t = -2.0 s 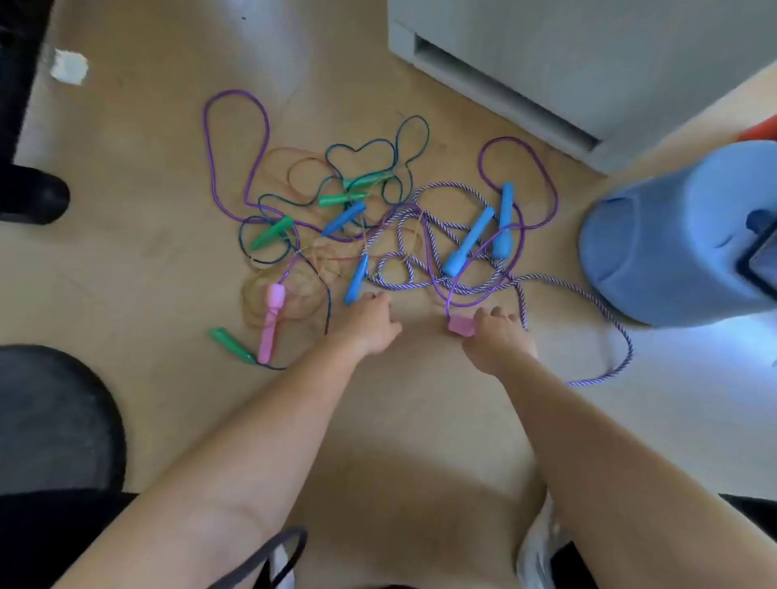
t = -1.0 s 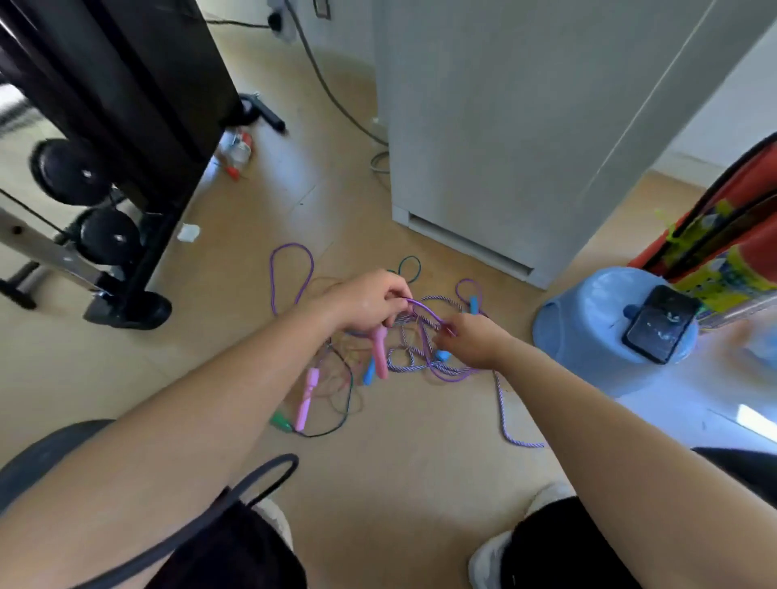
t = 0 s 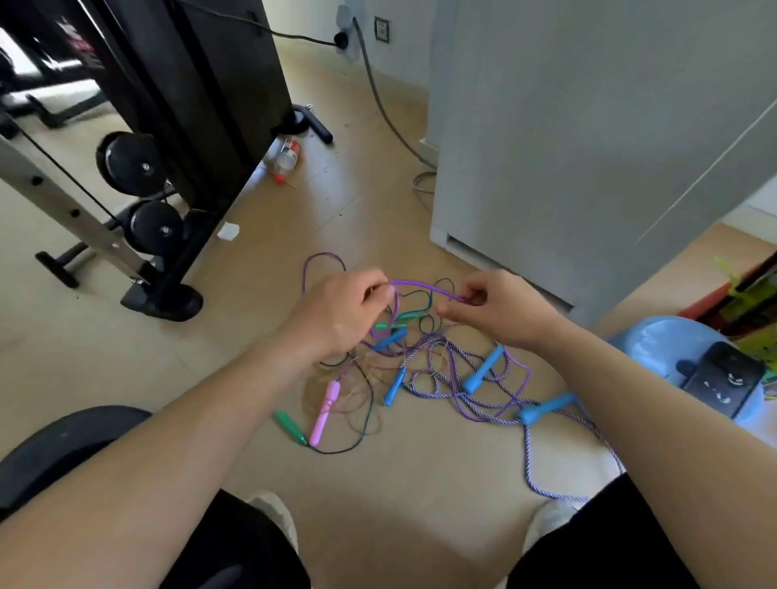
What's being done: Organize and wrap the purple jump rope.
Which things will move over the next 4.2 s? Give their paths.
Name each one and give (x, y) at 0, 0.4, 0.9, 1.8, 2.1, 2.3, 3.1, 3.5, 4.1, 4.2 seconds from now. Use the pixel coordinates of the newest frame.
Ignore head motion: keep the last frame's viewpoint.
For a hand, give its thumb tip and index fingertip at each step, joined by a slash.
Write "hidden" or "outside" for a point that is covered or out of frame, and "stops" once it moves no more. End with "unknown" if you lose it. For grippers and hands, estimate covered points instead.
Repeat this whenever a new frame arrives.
purple jump rope with pink handles: (407, 304) (385, 281) (383, 317) (387, 291) (377, 333) (385, 331) (399, 321) (392, 309) (398, 311) (386, 314)
left hand: (391, 284)/(382, 304) (330, 285)/(310, 282) (383, 290)/(370, 311) (335, 236)/(324, 269) (388, 259)/(391, 267) (422, 289)/(395, 315) (408, 272)/(386, 296) (335, 240)/(321, 270) (369, 220)/(352, 263) (353, 215)/(344, 261)
right hand: (433, 303)/(469, 317) (469, 318)/(477, 331) (416, 310)/(438, 323) (470, 316)/(479, 331) (430, 295)/(430, 308) (424, 288)/(446, 304) (434, 287)/(457, 304) (471, 304)/(482, 329) (453, 283)/(468, 308) (467, 297)/(473, 316)

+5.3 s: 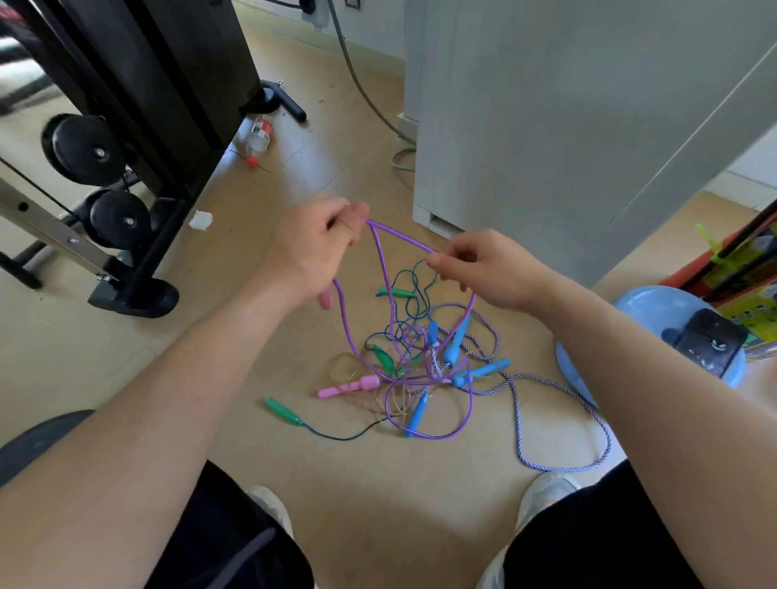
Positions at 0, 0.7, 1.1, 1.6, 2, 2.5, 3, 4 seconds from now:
purple jump rope with pink handles: (391, 310) (391, 301) (390, 325) (386, 310) (398, 329) (388, 325) (392, 324) (393, 320)
left hand: (364, 202)/(354, 244) (355, 186)/(329, 240) (378, 224)/(380, 229) (320, 189)/(316, 235) (403, 234)/(397, 274) (360, 232)/(355, 235) (371, 225)/(364, 267) (357, 240)/(358, 269)
right hand: (425, 258)/(446, 281) (423, 239)/(442, 266) (433, 253)/(437, 273) (450, 272)/(461, 305) (407, 228)/(423, 263) (440, 265)/(450, 290) (442, 296)/(447, 300) (453, 267)/(451, 281)

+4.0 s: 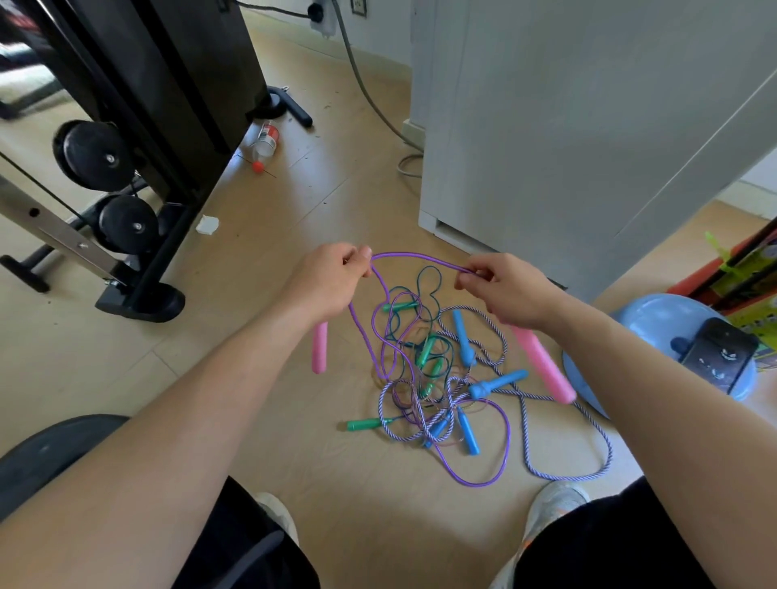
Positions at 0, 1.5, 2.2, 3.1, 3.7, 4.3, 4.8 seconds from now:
purple jump rope with pink handles: (401, 328) (404, 350) (399, 361) (390, 328) (390, 331) (396, 322) (366, 289)
left hand: (365, 248)/(366, 277) (426, 324)/(429, 284) (424, 368)/(435, 340) (382, 251)/(389, 268) (414, 268)/(401, 278) (390, 264)/(390, 265) (341, 237)/(339, 229)
right hand: (462, 275)/(459, 290) (425, 283)/(416, 288) (439, 289)/(458, 304) (465, 262)/(474, 290) (411, 323)/(419, 345) (413, 332)/(400, 331) (341, 366)/(351, 345)

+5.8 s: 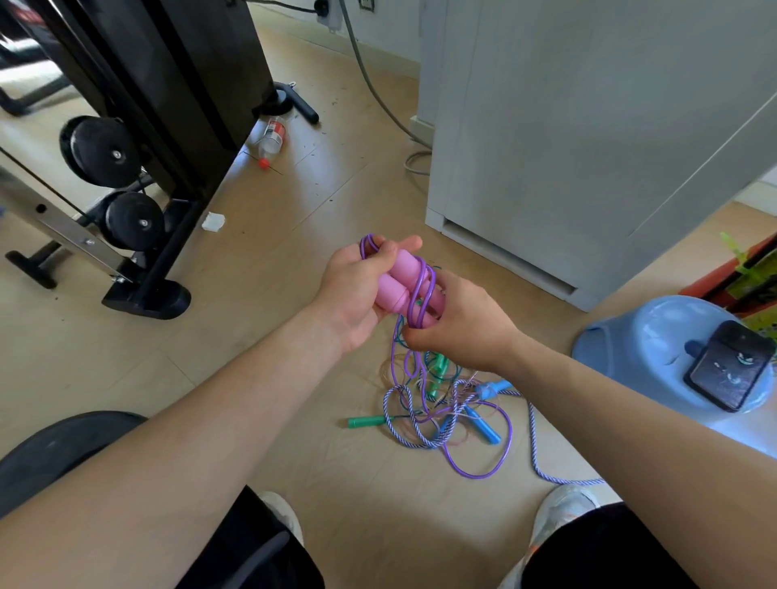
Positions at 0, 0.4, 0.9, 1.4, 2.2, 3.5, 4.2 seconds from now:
purple jump rope with pink handles: (407, 289) (404, 294) (406, 348) (403, 344) (411, 353) (400, 371) (396, 359)
left hand: (393, 250)/(409, 258) (394, 254)/(403, 264) (421, 291)/(414, 296) (419, 289)/(412, 290) (421, 335)/(413, 296) (438, 362)/(417, 313) (399, 356)/(397, 322)
right hand: (408, 334)/(421, 299) (388, 345)/(419, 326) (430, 302)/(436, 321) (427, 310)/(428, 315) (438, 312)/(434, 302) (415, 330)/(423, 320) (439, 343)/(453, 335)

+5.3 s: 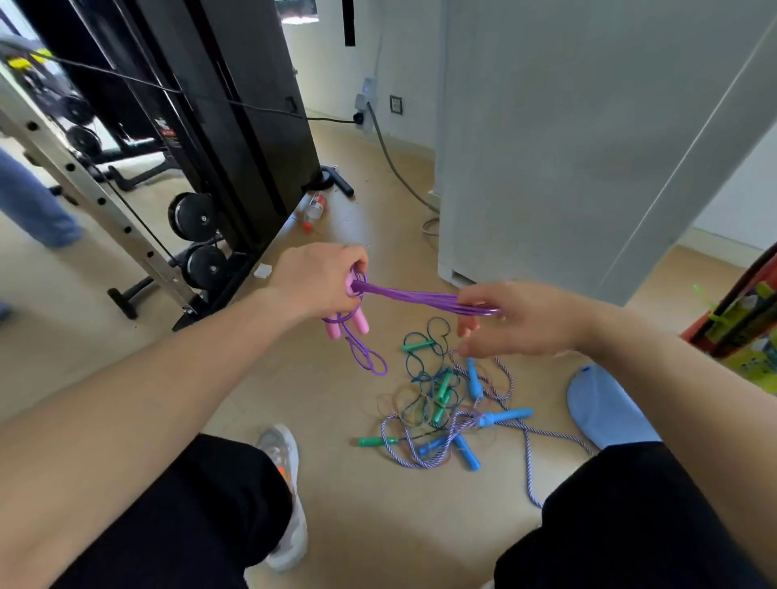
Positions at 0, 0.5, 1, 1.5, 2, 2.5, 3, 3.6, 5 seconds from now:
purple jump rope with pink handles: (370, 304) (348, 305) (384, 317) (387, 315) (379, 312) (394, 319) (378, 313) (372, 311) (384, 317)
left hand: (350, 295)/(357, 275) (332, 293)/(334, 275) (372, 301)/(375, 278) (380, 310)/(383, 288) (360, 303)/(365, 283) (379, 311)/(386, 294) (374, 305)/(376, 282) (363, 309)/(368, 290) (384, 309)/(390, 280)
right hand: (452, 346)/(464, 331) (425, 327)/(425, 347) (389, 289)/(386, 304) (420, 290)/(422, 307) (465, 317)/(455, 326) (403, 293)/(408, 308) (423, 286)/(422, 304) (416, 285)/(421, 299) (454, 306)/(442, 296)

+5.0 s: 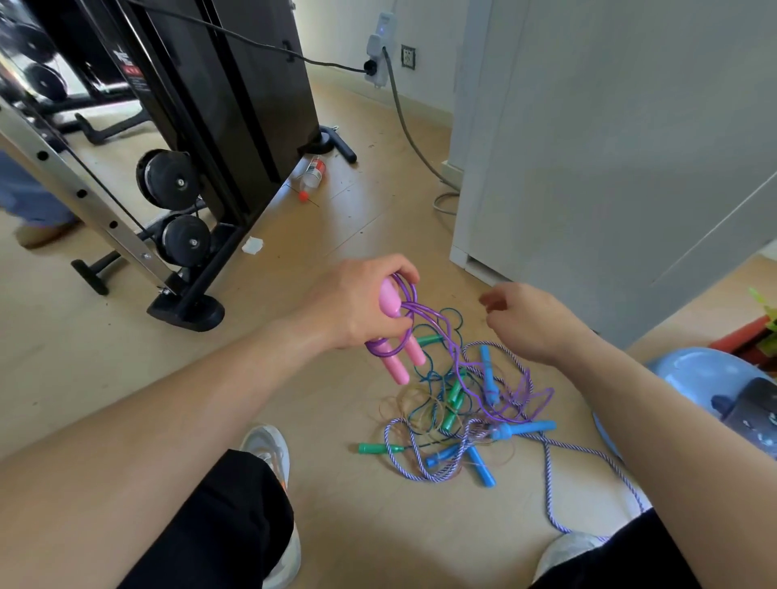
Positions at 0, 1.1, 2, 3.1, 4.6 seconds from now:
purple jump rope with pink handles: (407, 330) (431, 347) (409, 342) (440, 320) (443, 351)
left hand: (408, 320)/(416, 282) (440, 343)/(433, 299) (402, 307)/(400, 306) (410, 274)/(409, 292) (443, 303)/(431, 306)
right hand: (496, 316)/(476, 300) (459, 275)/(461, 309) (410, 318)/(447, 342) (483, 279)/(494, 311) (455, 315)/(471, 315)

